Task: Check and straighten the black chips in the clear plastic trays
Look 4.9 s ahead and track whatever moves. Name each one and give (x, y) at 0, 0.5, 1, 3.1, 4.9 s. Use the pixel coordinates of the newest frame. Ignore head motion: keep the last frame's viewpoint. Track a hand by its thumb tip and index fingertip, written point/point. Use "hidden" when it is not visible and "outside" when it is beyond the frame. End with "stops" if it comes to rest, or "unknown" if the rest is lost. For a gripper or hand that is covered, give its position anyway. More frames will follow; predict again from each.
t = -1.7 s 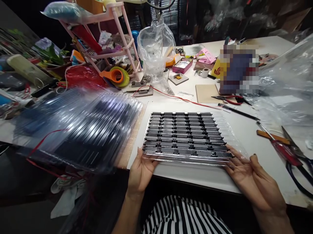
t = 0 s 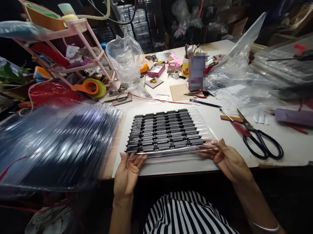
clear plastic tray of black chips: (166, 133) (160, 133) (158, 133) (166, 141) (166, 141)
left hand: (125, 153)/(132, 149) (117, 153)/(123, 143) (115, 152)/(121, 141) unknown

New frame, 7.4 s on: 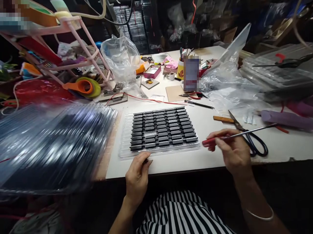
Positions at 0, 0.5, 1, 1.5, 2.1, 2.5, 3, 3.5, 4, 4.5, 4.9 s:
red-handled screwdriver: (230, 137) (184, 156) (172, 157) (198, 147) (198, 150) (198, 150) (197, 149) (160, 116) (143, 120) (211, 142) (208, 143)
black chip: (146, 160) (149, 162) (147, 161) (145, 131) (149, 134) (149, 134) (149, 134) hidden hidden hidden hidden
left hand: (149, 162)/(151, 154) (153, 162)/(154, 154) (151, 163)/(153, 155) (149, 128)/(148, 128) (139, 141)/(137, 132) (130, 141)/(131, 132) (136, 142)/(132, 134) (149, 148)/(139, 134) (153, 149)/(143, 134) (149, 150)/(137, 134) (160, 144)/(165, 144)
right hand: (220, 138)/(220, 134) (170, 163)/(163, 157) (159, 164)/(150, 162) (191, 150)/(186, 147) (190, 152)/(186, 149) (191, 152)/(186, 149) (190, 152)/(186, 149) (149, 122)/(147, 123) (138, 127)/(142, 128) (203, 143)/(199, 139) (203, 142)/(198, 140)

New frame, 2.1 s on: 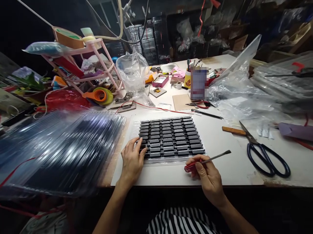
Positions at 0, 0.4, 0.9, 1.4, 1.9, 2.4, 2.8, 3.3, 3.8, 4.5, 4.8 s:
red-handled screwdriver: (205, 162) (206, 162) (204, 161) (166, 124) (150, 128) (221, 155) (217, 155) (185, 168) (187, 169) (196, 172) (188, 174)
black chip: (169, 154) (169, 154) (169, 154) (169, 154) (169, 154) (169, 154) (167, 153) (172, 160) (178, 173) (179, 174) (172, 169)
left hand: (144, 148)/(144, 139) (136, 147)/(138, 139) (142, 149)/(138, 140) (155, 156)/(145, 141) (159, 157)/(149, 141) (154, 158)/(143, 141) (165, 153)/(170, 153) (168, 159)/(163, 148) (169, 183)/(175, 170) (173, 186)/(173, 167) (167, 170)/(169, 160)
right hand: (197, 163)/(193, 160) (198, 164)/(193, 161) (197, 163)/(193, 161) (156, 130)/(154, 130) (145, 135)/(148, 135) (211, 155)/(207, 151) (211, 154)/(206, 152) (181, 176)/(178, 160) (184, 174)/(178, 171) (186, 175)/(181, 173) (183, 179)/(177, 167)

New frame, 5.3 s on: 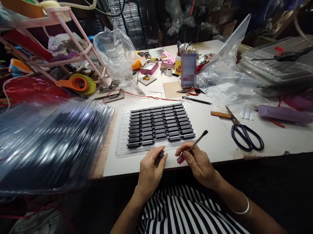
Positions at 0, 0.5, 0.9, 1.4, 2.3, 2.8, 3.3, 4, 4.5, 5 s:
red-handled screwdriver: (191, 148) (203, 170) (218, 138) (207, 138) (188, 136) (190, 164) (186, 179) (185, 188) (191, 177) (202, 149)
black chip: (160, 155) (160, 159) (158, 153) (157, 141) (159, 140) stops
black chip: (189, 136) (189, 136) (189, 136) (189, 136) (185, 137) (183, 146) (175, 158) (177, 165) (177, 162) (174, 155)
left hand: (164, 156)/(166, 147) (166, 156)/(169, 158) (158, 155)/(162, 142) (152, 144)/(154, 139) (155, 151)/(160, 143) (175, 152)/(176, 142) (169, 155)/(174, 154) (170, 165)/(177, 163) (176, 166)/(179, 156) (178, 159)/(179, 151)
right hand: (184, 152)/(179, 152) (168, 167)/(161, 167) (210, 142)/(206, 137) (203, 138)/(198, 136) (192, 137)/(188, 139) (192, 149)/(189, 149) (181, 161)/(174, 156) (180, 167)/(179, 171) (183, 165)/(181, 164) (195, 157)/(189, 154)

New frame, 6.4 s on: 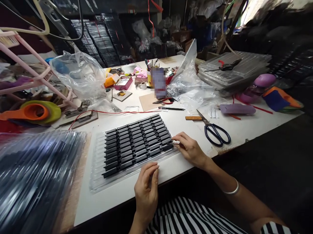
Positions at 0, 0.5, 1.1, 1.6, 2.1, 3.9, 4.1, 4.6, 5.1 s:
red-handled screwdriver: (175, 144) (167, 122) (158, 109) (169, 179) (173, 186) (153, 171) (161, 179) (161, 111) (165, 108)
black chip: (155, 116) (155, 116) (154, 115) (155, 173) (164, 178) (148, 185) (154, 184) (156, 117) (155, 117)
left hand: (157, 173)/(160, 168) (156, 173)/(160, 168) (157, 172)/(160, 167) (159, 174)/(156, 161) (160, 191)/(164, 177) (159, 174)/(161, 171) (157, 178)/(151, 156) (124, 166)/(126, 155) (113, 127)/(112, 129)
right hand: (175, 144)/(169, 141) (167, 125)/(167, 126) (160, 112)/(161, 115) (168, 170)/(159, 165) (171, 176)/(164, 174) (155, 179)/(152, 184) (162, 180)/(148, 177) (161, 117)/(162, 118) (163, 110)/(162, 108)

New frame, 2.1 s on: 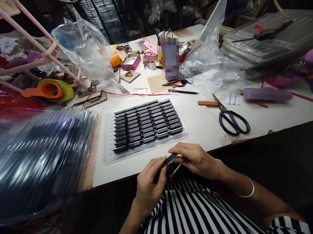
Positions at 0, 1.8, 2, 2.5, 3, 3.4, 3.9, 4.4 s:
red-handled screwdriver: (178, 167) (160, 152) (167, 160) (170, 94) (174, 91) (171, 91) (170, 135) (167, 143)
black chip: (170, 159) (154, 164) (160, 164) (165, 100) stops
black chip: (119, 112) (119, 112) (119, 112) (119, 112) (120, 114) (114, 110) (139, 160) (145, 164)
left hand: (165, 170)/(170, 158) (165, 155)/(166, 153) (163, 158)/(158, 138) (133, 145)/(134, 136) (121, 109)/(121, 111) (118, 109)/(116, 109) (144, 159)/(144, 155) (150, 158)/(152, 155)
right hand: (176, 158)/(169, 156) (161, 160)/(158, 163) (168, 161)/(155, 157) (170, 101)/(170, 102) (173, 94)/(171, 92) (170, 94)/(169, 95) (171, 137)/(164, 132) (163, 151)/(160, 151)

